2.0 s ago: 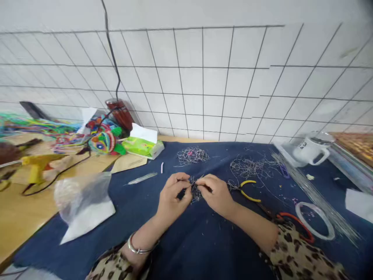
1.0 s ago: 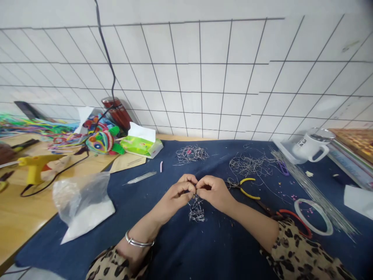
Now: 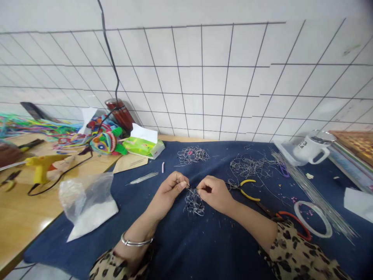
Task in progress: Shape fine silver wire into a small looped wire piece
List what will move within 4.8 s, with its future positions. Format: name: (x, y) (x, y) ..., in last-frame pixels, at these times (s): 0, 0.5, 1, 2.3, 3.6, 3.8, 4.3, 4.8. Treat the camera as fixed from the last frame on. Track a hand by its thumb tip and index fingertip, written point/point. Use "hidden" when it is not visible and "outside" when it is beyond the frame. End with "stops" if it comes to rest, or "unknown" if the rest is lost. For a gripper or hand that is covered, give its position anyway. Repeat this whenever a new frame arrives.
left hand: (187, 182)/(185, 185) (189, 184)/(188, 186) (193, 184)/(191, 171) (192, 193)/(193, 183) (182, 180)/(175, 177) (186, 183)/(179, 178) (193, 189)/(189, 183) (176, 180)/(165, 176)
right hand: (201, 190)/(199, 192) (200, 191)/(200, 195) (203, 188)/(202, 192) (199, 195)/(195, 194) (198, 194)/(198, 197) (197, 194)/(195, 191) (194, 192)/(193, 191) (196, 196)/(193, 198)

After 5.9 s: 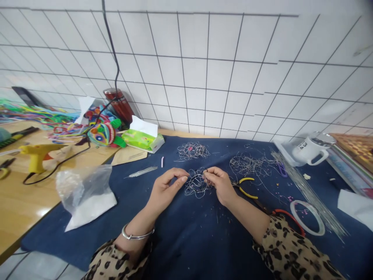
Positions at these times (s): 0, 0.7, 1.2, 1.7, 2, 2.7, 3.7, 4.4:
small looped silver wire piece: (196, 184) (200, 178) (196, 176) (194, 177) (194, 182) (195, 180) (197, 182) (194, 183)
left hand: (185, 179)/(187, 177) (197, 184)/(192, 185) (194, 179)/(189, 177) (188, 176)/(185, 174) (191, 178)/(189, 176) (190, 178)/(189, 175) (186, 176)/(186, 175) (187, 176)/(186, 175)
right hand: (207, 173)/(205, 175) (211, 171)/(209, 170) (208, 173)/(205, 172) (206, 175)/(204, 173) (201, 187)/(197, 175) (202, 183)/(198, 176) (212, 180)/(210, 178) (204, 183)/(202, 174)

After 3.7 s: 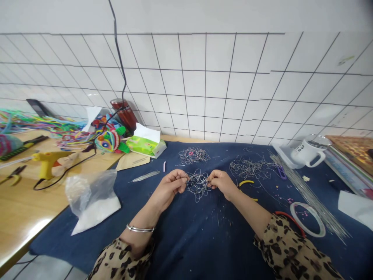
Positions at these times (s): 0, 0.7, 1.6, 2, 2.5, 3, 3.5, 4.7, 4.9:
small looped silver wire piece: (198, 185) (195, 186) (197, 179) (195, 177) (195, 177) (194, 176) (192, 177) (198, 189) (198, 184)
left hand: (187, 179)/(187, 178) (188, 179)/(187, 178) (193, 185)/(196, 182) (195, 183)/(197, 181) (194, 182)/(193, 184) (196, 181)/(196, 182) (192, 181)/(193, 182) (199, 194)/(199, 198) (196, 190)/(195, 193)
right hand: (212, 183)/(210, 181) (204, 185)/(202, 177) (206, 181)/(204, 177) (203, 186)/(200, 188) (203, 185)/(200, 187) (201, 190)/(195, 192) (200, 195)/(195, 195) (205, 190)/(203, 191) (209, 184)/(205, 185)

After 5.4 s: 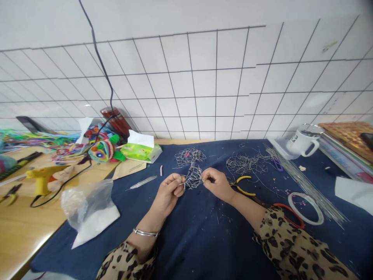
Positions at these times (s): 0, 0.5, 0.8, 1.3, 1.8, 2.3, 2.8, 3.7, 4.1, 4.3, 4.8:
small looped silver wire piece: (194, 177) (194, 180) (193, 179) (192, 182) (192, 182) (190, 183) (191, 185) (193, 183) (197, 182) (195, 182) (196, 185)
left hand: (182, 179)/(181, 180) (186, 181)/(187, 180) (189, 183)/(184, 175) (181, 177)/(182, 180) (190, 183)/(185, 177) (179, 177)/(182, 176) (180, 181)/(181, 171) (183, 178)/(186, 177) (188, 185)/(189, 180) (190, 184)/(188, 180) (195, 185)/(188, 183)
right hand: (207, 181)/(205, 182) (206, 181)/(206, 180) (207, 182)/(205, 182) (206, 183)/(204, 183) (205, 185)/(202, 187) (206, 186)/(202, 188) (205, 185)/(203, 187) (205, 176)/(201, 175) (207, 176)/(201, 174) (206, 177)/(200, 176) (204, 179)/(198, 178)

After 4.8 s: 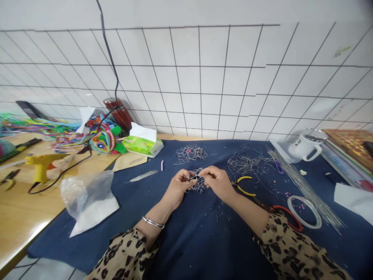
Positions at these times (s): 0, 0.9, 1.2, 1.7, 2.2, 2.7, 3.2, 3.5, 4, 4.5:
small looped silver wire piece: (198, 182) (193, 182) (193, 182) (197, 183) (196, 182) (195, 180) (196, 179) (196, 176) (196, 174) (196, 173)
left hand: (197, 182)/(189, 179) (188, 183)/(185, 178) (187, 184)/(185, 177) (188, 187)/(192, 174) (193, 193)/(193, 175) (190, 186)/(188, 171) (188, 182)/(188, 172) (189, 182)/(187, 176) (187, 180)/(187, 173) (187, 180)/(187, 183)
right hand: (207, 176)/(200, 175) (204, 182)/(201, 179) (206, 180)/(200, 179) (208, 178)/(203, 176) (208, 179)/(202, 176) (207, 177)/(203, 175) (207, 174)/(204, 176) (208, 174)/(208, 178) stops

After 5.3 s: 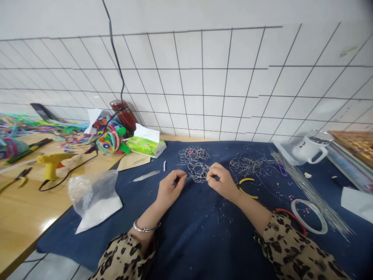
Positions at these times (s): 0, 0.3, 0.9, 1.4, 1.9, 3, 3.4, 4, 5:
small looped silver wire piece: (198, 172) (200, 175) (197, 179) (198, 178) (194, 184) (195, 182) (194, 184) (193, 181) (196, 178)
left hand: (186, 177)/(186, 177) (189, 191)/(196, 187) (188, 176)/(190, 167) (188, 178)/(190, 168) (188, 180)/(189, 172) (189, 182)/(188, 174) (189, 184)/(189, 176) (184, 177)/(185, 169) (192, 187)/(194, 169)
right hand: (211, 178)/(211, 182) (211, 176)/(211, 180) (208, 178)/(208, 181) (210, 174)/(206, 175) (206, 188)/(195, 181) (205, 183)/(200, 181) (207, 188)/(200, 189) (202, 190)/(206, 186) (202, 187)/(207, 184)

